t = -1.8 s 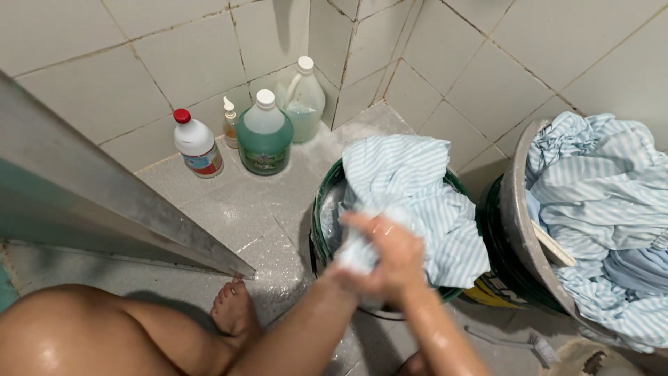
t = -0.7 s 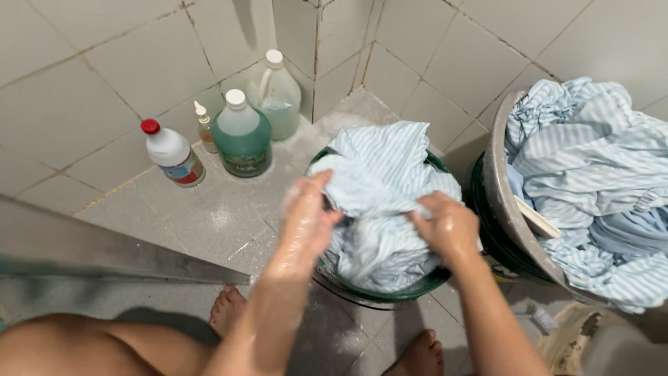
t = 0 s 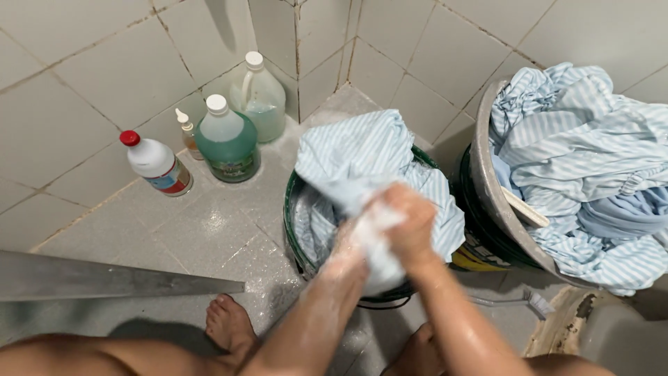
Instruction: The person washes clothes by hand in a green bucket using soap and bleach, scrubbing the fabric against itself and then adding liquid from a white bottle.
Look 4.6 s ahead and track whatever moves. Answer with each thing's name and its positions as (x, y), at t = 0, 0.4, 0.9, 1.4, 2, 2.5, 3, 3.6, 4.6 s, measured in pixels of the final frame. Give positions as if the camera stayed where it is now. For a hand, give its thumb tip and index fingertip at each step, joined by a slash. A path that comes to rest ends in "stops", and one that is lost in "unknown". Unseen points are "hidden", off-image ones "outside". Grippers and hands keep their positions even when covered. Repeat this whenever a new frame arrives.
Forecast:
blue and white striped cloth: (371, 193) (371, 200) (375, 199) (376, 199) (390, 217) (414, 253) (409, 228) (397, 242) (373, 226)
left hand: (371, 196)/(390, 193) (315, 185)/(341, 179) (363, 210)/(376, 202) (343, 192)/(344, 161) (381, 214)/(396, 207) (403, 232)/(418, 195) (341, 245)/(325, 244) (365, 200)/(402, 205) (298, 178)/(300, 177)
right hand: (347, 227)/(352, 222) (374, 206)/(389, 196) (336, 235)/(347, 230) (370, 220)/(375, 207) (347, 240)/(353, 235) (398, 240)/(416, 178) (329, 317)/(365, 252) (440, 189)/(443, 188) (444, 193)/(445, 168)

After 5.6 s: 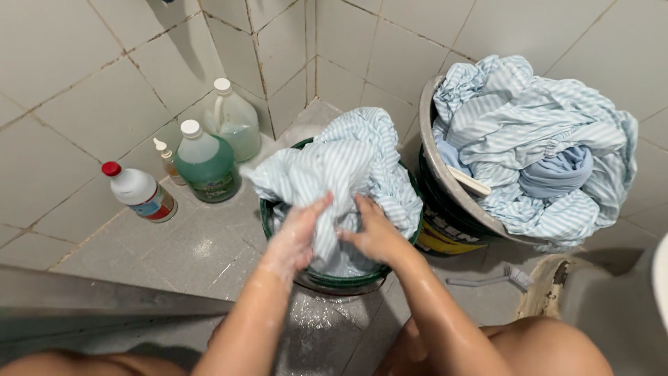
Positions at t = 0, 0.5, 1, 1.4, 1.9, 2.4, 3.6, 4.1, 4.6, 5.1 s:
blue and white striped cloth: (339, 183) (364, 174) (352, 189) (349, 178) (348, 178) (347, 180) (341, 187) (350, 170) stops
left hand: (329, 203)/(330, 204) (268, 125)/(274, 135) (323, 205)/(331, 226) (329, 157)/(341, 158) (333, 194)/(321, 199) (232, 145)/(259, 140) (279, 253)/(271, 258) (322, 185)/(339, 181) (291, 194)/(321, 191) (326, 199)/(346, 191)
right hand: (340, 232)/(358, 195) (535, 120)/(508, 131) (277, 266)/(289, 241) (342, 192)/(355, 163) (348, 209)/(358, 205) (506, 146)/(506, 128) (268, 300)/(280, 285) (343, 201)/(354, 201) (310, 233)/(322, 225) (337, 196)/(339, 193)

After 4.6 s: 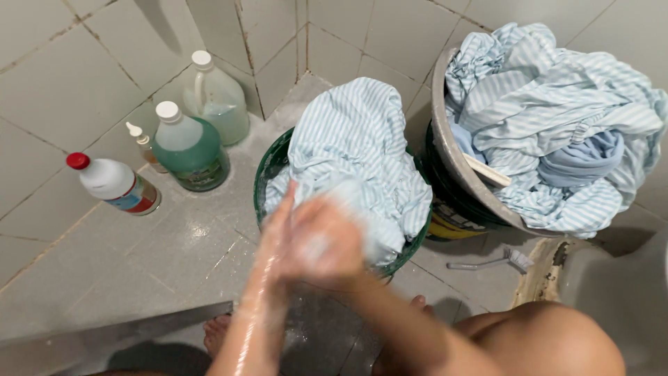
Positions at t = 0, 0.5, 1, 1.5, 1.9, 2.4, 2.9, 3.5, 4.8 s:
blue and white striped cloth: (352, 167) (347, 166) (343, 179) (351, 171) (346, 182) (329, 177) (327, 158) (327, 148) (342, 173)
white soap bar: (486, 171) (486, 171) (486, 171) (486, 171) (450, 181) (407, 193) (325, 252) hidden (278, 240)
left hand: (283, 193)/(317, 185) (324, 196)/(346, 186) (326, 212)/(344, 209) (313, 207)/(346, 198) (280, 190)/(296, 184) (238, 178)/(275, 162) (239, 143)/(269, 136) (253, 144)/(281, 137) (299, 205)/(327, 202)
right hand: (307, 238)/(320, 227) (335, 191)/(336, 186) (399, 168)/(404, 145) (303, 228)/(315, 219) (464, 133)/(470, 119) (430, 195)/(420, 188) (322, 247)/(322, 248) (304, 223)/(300, 223) (312, 210)/(313, 189)

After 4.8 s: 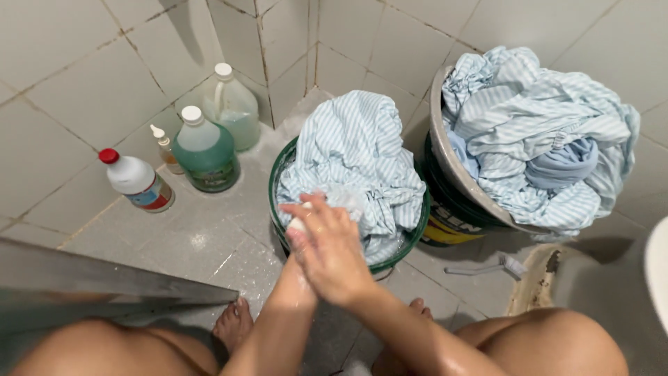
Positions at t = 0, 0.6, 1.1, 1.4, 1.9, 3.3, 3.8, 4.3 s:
blue and white striped cloth: (353, 172) (355, 174) (358, 171) (350, 170) (346, 189) (345, 174) (351, 184) (338, 171)
white soap bar: (299, 222) (495, 192) stops
left hand: (314, 199)/(339, 196) (345, 144)/(372, 149) (327, 167)/(350, 173) (332, 173)/(352, 172) (277, 181)/(259, 169) (320, 175)/(341, 173) (320, 176)/(303, 172) (259, 136)/(263, 120)
right hand: (325, 203)/(326, 186) (411, 196)/(417, 138) (293, 224)/(298, 209) (318, 179)/(336, 173) (366, 234)/(377, 230) (317, 185)/(332, 182) (385, 131)/(383, 159) (428, 130)/(405, 131)

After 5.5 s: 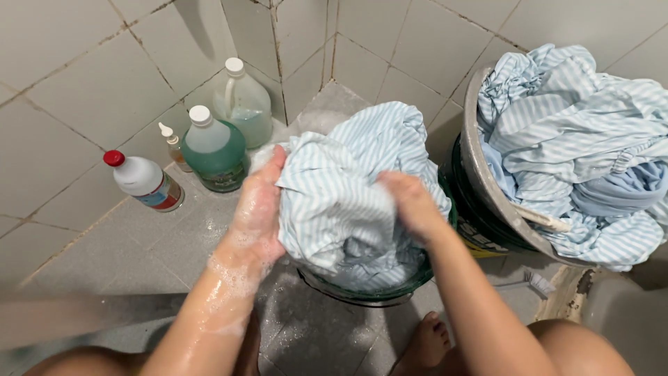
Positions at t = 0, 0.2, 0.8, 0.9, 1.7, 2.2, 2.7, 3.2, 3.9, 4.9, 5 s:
blue and white striped cloth: (355, 198) (358, 197) (359, 195) (360, 186) (360, 192) (355, 197) (356, 193) (340, 179) (337, 170) (350, 237) (350, 237)
white bleach bottle: (146, 182) (146, 182) (146, 182) (146, 182) (146, 182) (146, 182) (146, 182) (146, 182) (169, 169) (416, 249) (442, 257)
red bottle cap: (114, 158) (114, 158) (114, 158) (114, 158) (114, 158) (114, 158) (114, 158) (114, 158) (137, 159) (506, 118) hidden
left hand: (283, 146)/(327, 148) (297, 165)/(337, 166) (326, 201)/(362, 194) (324, 202)/(360, 195) (328, 204)/(363, 196) (329, 203)/(364, 196) (327, 169)/(362, 175) (190, 151)/(164, 156) (148, 153)/(144, 170) (528, 147)/(435, 44) (517, 139)/(438, 57)
right hand: (384, 175)/(372, 180) (422, 159)/(400, 167) (331, 211)/(337, 206) (362, 173)/(367, 181) (312, 248)/(311, 253) (340, 200)/(337, 215) (378, 151)/(395, 166) (333, 183)/(338, 137) (334, 202)/(329, 137) (361, 253)/(381, 169) (390, 262)/(404, 183)

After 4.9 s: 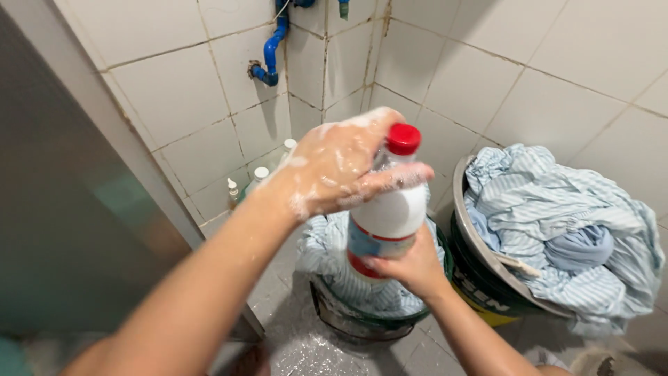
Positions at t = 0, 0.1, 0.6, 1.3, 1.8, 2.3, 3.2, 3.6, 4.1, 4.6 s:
blue and white striped cloth: (344, 256) (344, 256) (344, 256) (344, 256) (344, 256) (344, 256) (344, 256) (351, 226) (335, 219) (327, 219)
white bleach bottle: (386, 214) (402, 225) (418, 238) (427, 231) (420, 241) (413, 240) (418, 235) (412, 234) (405, 228) (397, 223)
red bottle cap: (403, 138) (422, 148) (434, 172) (426, 160) (394, 177) (369, 173) (340, 168) (325, 234) (312, 223) (308, 222)
left hand: (429, 160)/(400, 123) (435, 164)/(405, 130) (456, 161)/(402, 166) (413, 172)/(430, 160) (395, 192)/(402, 181) (377, 187)/(368, 196) (352, 163)/(345, 181) (337, 237)/(322, 234) (324, 232)/(319, 218) (322, 231)/(317, 219)
right hand: (362, 262)/(382, 206) (383, 272)/(398, 219) (397, 274)/(419, 225) (408, 269)/(441, 220) (411, 281)/(444, 230) (409, 281)/(435, 230) (421, 279)/(448, 228) (421, 279)/(444, 227) (419, 272)/(436, 221) (413, 267)/(429, 215)

